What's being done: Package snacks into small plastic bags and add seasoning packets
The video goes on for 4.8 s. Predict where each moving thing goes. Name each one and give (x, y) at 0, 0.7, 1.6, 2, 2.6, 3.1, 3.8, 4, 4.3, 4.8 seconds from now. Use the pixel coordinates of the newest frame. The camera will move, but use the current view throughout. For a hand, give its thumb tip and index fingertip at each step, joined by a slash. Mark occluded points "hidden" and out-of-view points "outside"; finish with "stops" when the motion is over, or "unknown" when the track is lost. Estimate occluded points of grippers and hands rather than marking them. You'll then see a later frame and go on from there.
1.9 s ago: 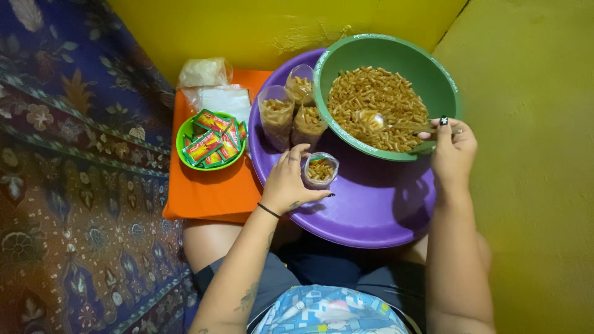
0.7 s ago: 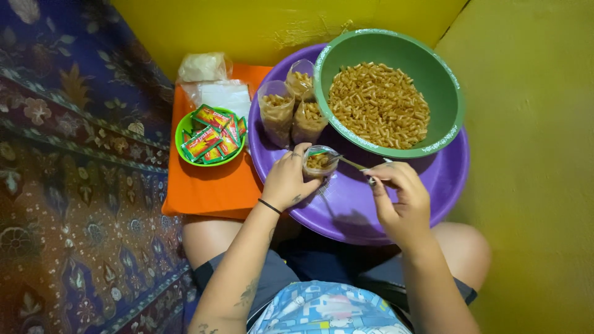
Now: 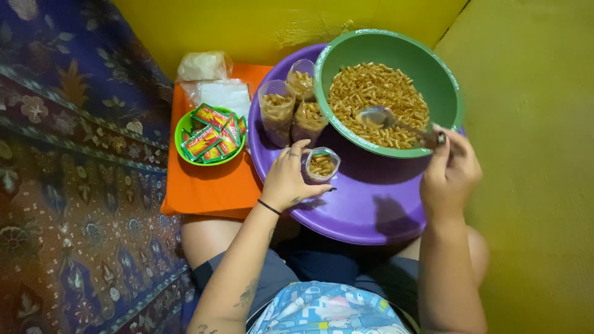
metal spoon: (405, 126) (389, 129) (402, 126) (369, 151) (354, 164) (342, 169) (340, 171) (341, 165) stops
left hand: (325, 190)/(309, 142) (329, 191)/(300, 134) (307, 156)/(303, 146) (315, 162)/(310, 150) (327, 193)/(312, 144) (321, 190)/(313, 145) (321, 188)/(312, 146) stops
right hand: (447, 139)/(438, 133) (410, 128)/(405, 125) (441, 118)/(437, 118) (398, 151)/(395, 147) (372, 171)/(368, 173) (350, 176)/(348, 174) (350, 177)/(347, 177) (355, 174)/(352, 175) stops

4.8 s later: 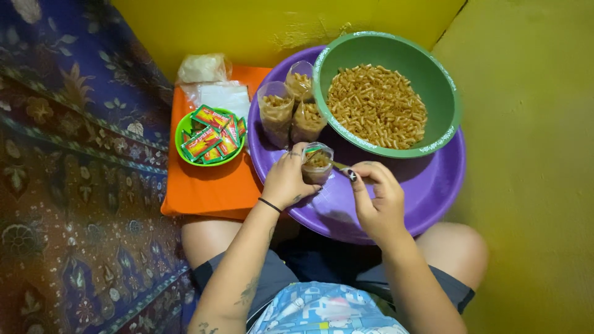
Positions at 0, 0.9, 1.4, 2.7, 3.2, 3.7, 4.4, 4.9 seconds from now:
right hand: (353, 173)/(349, 176) (362, 176)/(357, 178) (342, 177)/(341, 174) (350, 172)/(348, 175) (351, 174)/(349, 177) (348, 172)/(346, 174) (343, 171)/(342, 175) (338, 178)/(337, 180)

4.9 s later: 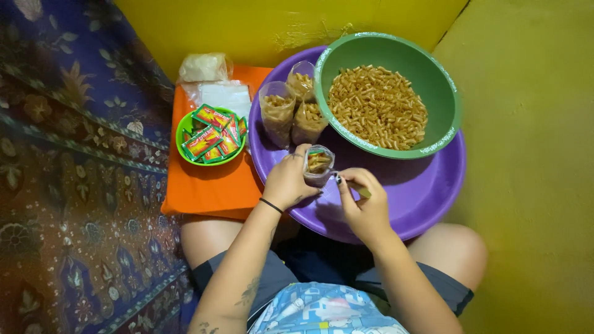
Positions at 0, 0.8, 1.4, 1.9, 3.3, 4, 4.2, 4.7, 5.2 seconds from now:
metal spoon: (337, 175) hidden hidden hidden (425, 117) (408, 135) (405, 137) (410, 124) (372, 137)
left hand: (318, 192)/(309, 149) (313, 165)/(303, 152) (301, 151)/(302, 136) (315, 167)/(311, 163) (322, 184)/(306, 142) (330, 180)/(305, 145) (326, 176)/(303, 139) (299, 146)/(295, 127) (308, 164)/(310, 158)
right hand: (339, 177)/(339, 180) (329, 163)/(334, 157) (342, 150)/(342, 143) (334, 169)/(332, 161) (441, 121)/(440, 116) (423, 132)/(419, 129) (421, 133)/(417, 130) (435, 119)/(430, 119) (400, 128)/(397, 129)

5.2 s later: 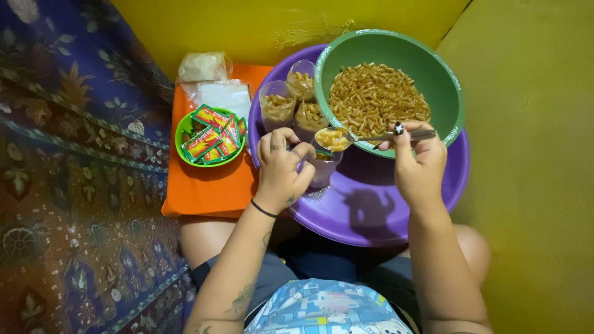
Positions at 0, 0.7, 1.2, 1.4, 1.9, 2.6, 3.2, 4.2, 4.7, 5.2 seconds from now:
metal spoon: (373, 137) (348, 161) (348, 154) (344, 160) (411, 105) (391, 124) (398, 125) (369, 129) (341, 153) (343, 153)
left hand: (308, 165)/(310, 159) (318, 187)/(309, 149) (318, 191)/(307, 147) (318, 191)/(307, 149) (317, 185)/(305, 147) (320, 188)/(300, 141) (320, 189)/(302, 141) (321, 184)/(304, 145) (317, 184)/(304, 148) (318, 185)/(302, 152)
right hand: (402, 129)/(398, 129) (355, 166)/(355, 164) (358, 159)/(357, 162) (354, 163)/(356, 165) (442, 110)/(432, 106) (413, 122)/(403, 119) (422, 118)/(416, 119) (398, 121)/(394, 120) (351, 159)/(346, 157) (353, 158)/(353, 161)

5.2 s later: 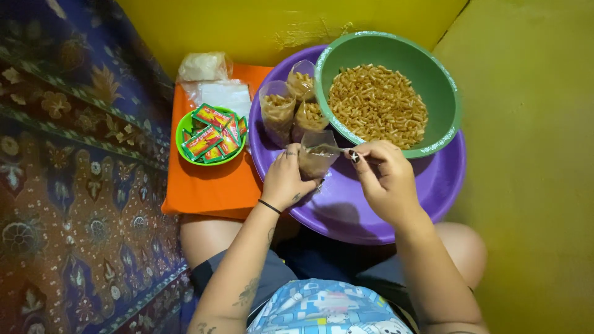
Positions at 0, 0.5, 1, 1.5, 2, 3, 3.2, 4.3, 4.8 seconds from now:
metal spoon: (343, 150) (343, 153) (353, 153) (420, 101) (397, 114) (393, 116) (385, 119) (347, 153) (346, 155)
right hand: (354, 155)/(353, 158) (354, 154)/(353, 159) (371, 156)/(364, 162) (440, 108)/(434, 100) (416, 110)/(409, 110) (430, 107)/(421, 108) (419, 110)/(413, 109) (362, 158)/(360, 157) (356, 160)/(354, 161)

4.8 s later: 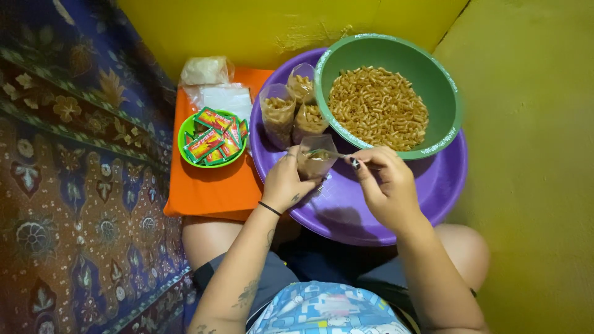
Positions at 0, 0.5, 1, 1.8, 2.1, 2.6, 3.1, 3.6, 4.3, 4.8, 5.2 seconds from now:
metal spoon: (343, 157) (395, 110) (392, 124) (389, 131) (397, 126) (370, 134) (349, 149) (342, 160) (346, 158) (345, 159) (371, 131)
left hand: (322, 184)/(305, 151) (327, 178)/(319, 151) (334, 184)/(299, 139) (323, 190)/(295, 144) (323, 188)/(296, 143) (322, 184)/(299, 147) (323, 191)/(301, 148) (322, 189)/(301, 147) (320, 185)/(299, 147) stops
right hand: (354, 161)/(352, 163) (432, 120)/(422, 114) (411, 127)/(405, 123) (419, 127)/(414, 124) (429, 122)/(424, 121) (405, 128)/(402, 125) (367, 159)/(361, 156) (355, 166)/(354, 167) (365, 161)/(362, 167) (360, 159)/(358, 163) (411, 131)/(406, 133)

